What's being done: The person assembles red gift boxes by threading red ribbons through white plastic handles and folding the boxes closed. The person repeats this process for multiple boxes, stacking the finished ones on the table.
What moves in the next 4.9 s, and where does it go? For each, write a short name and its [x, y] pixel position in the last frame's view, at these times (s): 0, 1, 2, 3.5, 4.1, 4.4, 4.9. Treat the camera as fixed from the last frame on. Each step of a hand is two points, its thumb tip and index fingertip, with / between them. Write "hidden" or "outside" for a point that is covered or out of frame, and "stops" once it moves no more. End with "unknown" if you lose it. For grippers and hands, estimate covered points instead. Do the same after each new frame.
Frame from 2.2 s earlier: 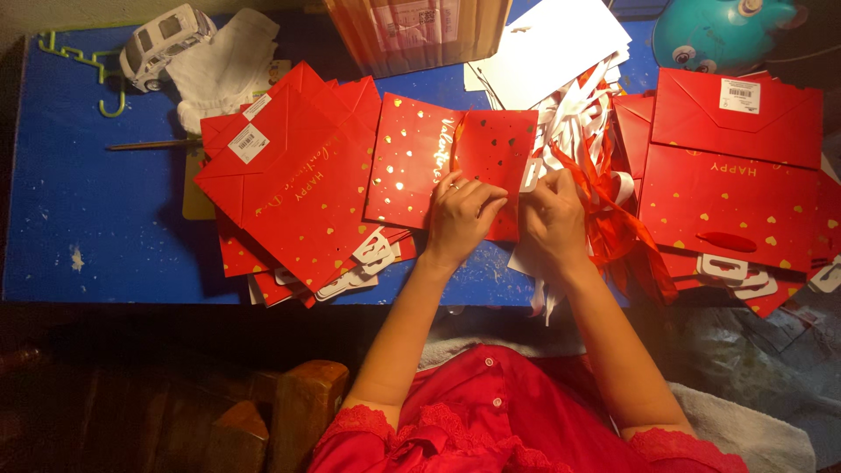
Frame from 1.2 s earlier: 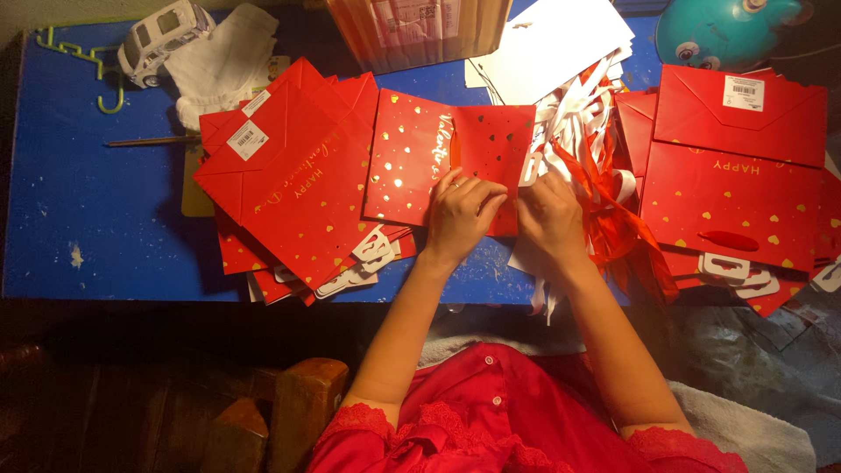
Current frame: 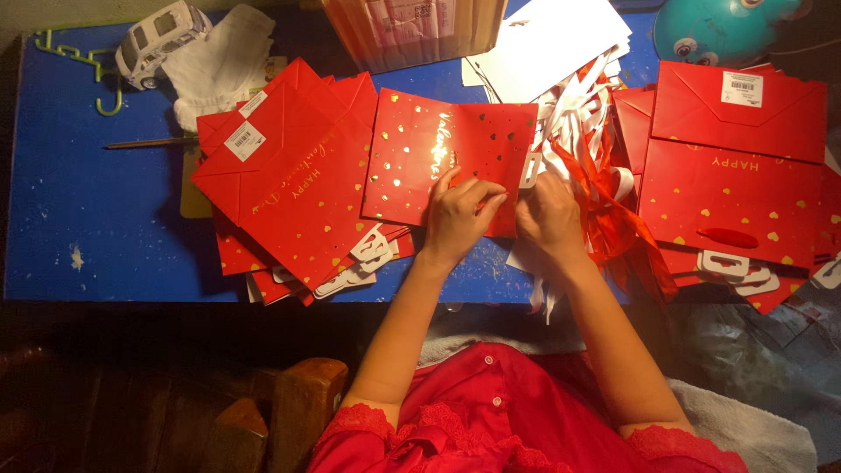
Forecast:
red ribbon: hidden [491, 202] [492, 201] [497, 194] [502, 192] [502, 191] [536, 193]

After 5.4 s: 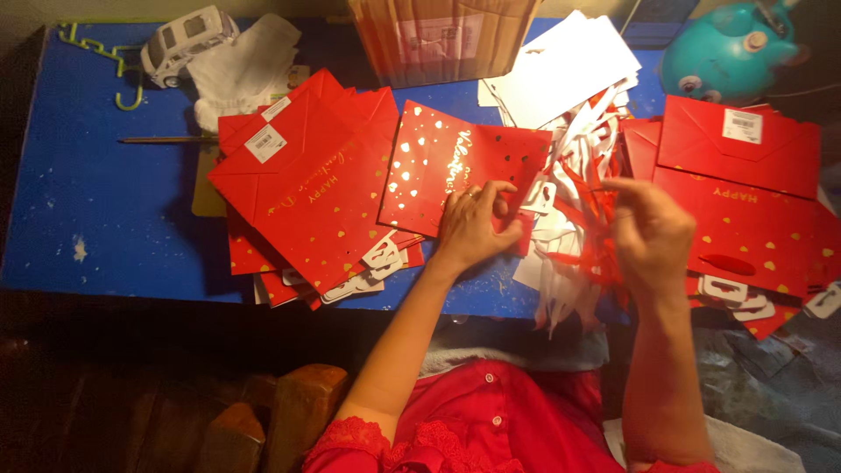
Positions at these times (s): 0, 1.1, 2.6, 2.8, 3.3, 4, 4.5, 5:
red Valentine gift bag: [464, 177] [453, 166] [488, 186] [486, 189] [528, 184] [541, 233] [525, 167] [513, 211]
left hand: [517, 226]/[508, 192] [508, 204]/[505, 188] [368, 159]/[367, 150] [372, 176]/[373, 164] [540, 252]/[543, 247] [500, 184]/[496, 182] [480, 180]/[492, 173] [473, 184]/[469, 177]
right hand: [619, 202]/[608, 184] [669, 9]/outside [558, 247]/[532, 226] [552, 263]/[531, 244] [528, 154]/[533, 173] [488, 266]/[489, 261] [474, 198]/[478, 186] [484, 200]/[479, 184]

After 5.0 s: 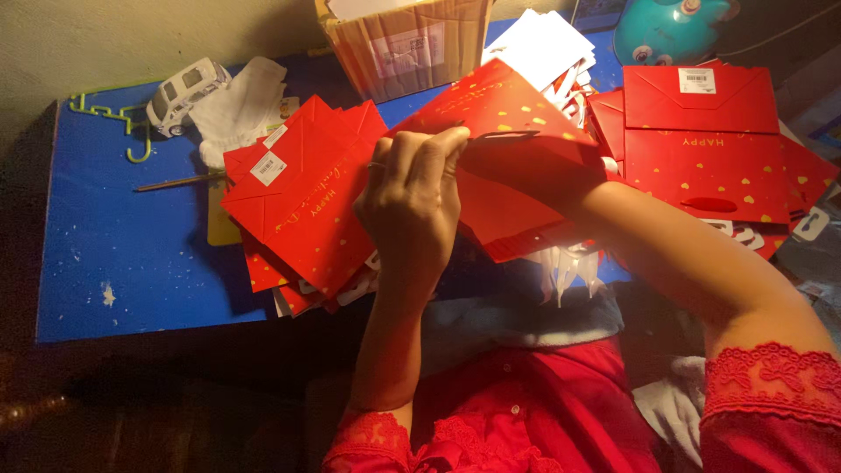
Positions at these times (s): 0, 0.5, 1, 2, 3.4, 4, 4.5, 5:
red Valentine gift bag: [499, 158] [462, 164] [494, 195] [508, 208] [411, 133] [319, 203] stops
white cardboard insert: hidden [534, 284] [584, 49] [554, 65] stops
left hand: [460, 141]/[455, 134] [384, 116]/[377, 113] [430, 182]/[432, 178] [469, 180]/[426, 129] [415, 187]/[395, 157] [509, 237]/[504, 221] unknown
right hand: [477, 173]/[469, 160] [603, 210]/[599, 210] [596, 75]/[596, 70] [504, 129]/[538, 63] [467, 58]/[446, 39] [466, 159]/[453, 140] [655, 175]/[653, 153] [751, 224]/[751, 207]

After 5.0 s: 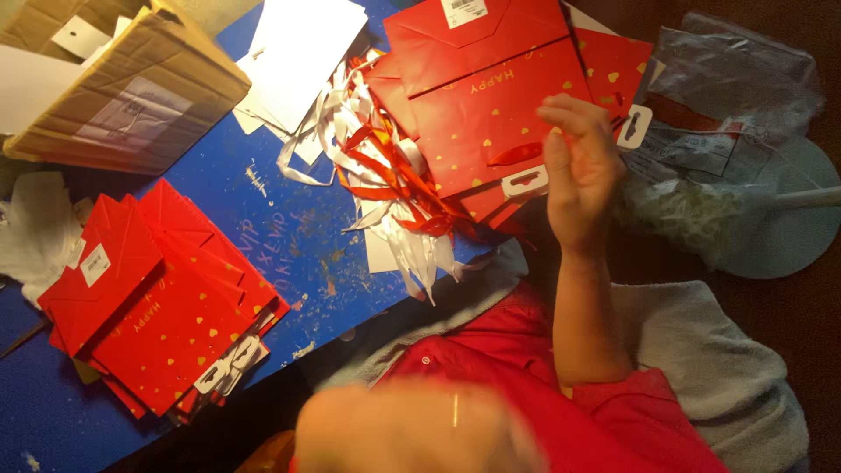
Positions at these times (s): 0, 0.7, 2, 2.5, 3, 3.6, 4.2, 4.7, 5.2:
red Valentine gift bag: [489, 85] [494, 60] [278, 161] [268, 146] [261, 147] [266, 175] [218, 187] [270, 188] [282, 186]
white cardboard insert: hidden hidden hidden hidden hidden hidden [338, 316] [302, 12] [297, 14]
left hand: outside [485, 156]/[482, 140] [331, 179]/[324, 174] [298, 187]/[289, 174] [116, 221]/[96, 185] [148, 234]/[141, 204] [141, 229]/[118, 198] [351, 264]/[311, 221] [291, 203]/[251, 178]
right hand: [551, 136]/[544, 117] [570, 133]/[576, 106] [352, 126]/[351, 111] [343, 184]/[332, 166] [288, 174]/[267, 153] [287, 190]/[262, 174] [394, 230]/[393, 221] [374, 12]/[384, 27] [341, 15]/[337, 20]

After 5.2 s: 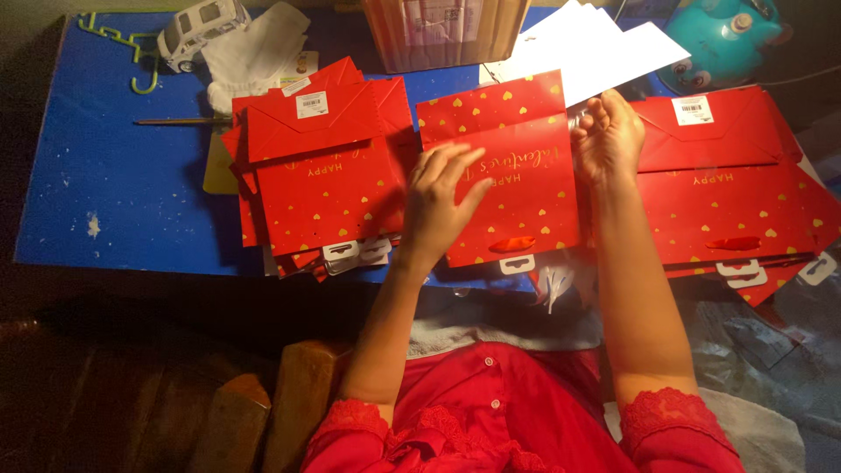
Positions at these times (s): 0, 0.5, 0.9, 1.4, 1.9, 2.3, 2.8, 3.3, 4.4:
left hand: [492, 184]/[481, 147] [508, 162]/[518, 130] [520, 174]/[520, 148] [516, 182]/[523, 153] [513, 173]/[513, 160] [479, 164]/[480, 158] [478, 182]/[480, 147] [480, 188]/[483, 157] [485, 195]/[485, 159]
right hand: [611, 80]/[601, 80] [525, 84]/[526, 70] [498, 95]/[500, 84] [502, 83]/[503, 79] [522, 95]/[534, 78] [523, 155]/[521, 153] [506, 159]/[499, 166] [500, 164]/[500, 168] [579, 153]/[577, 160]

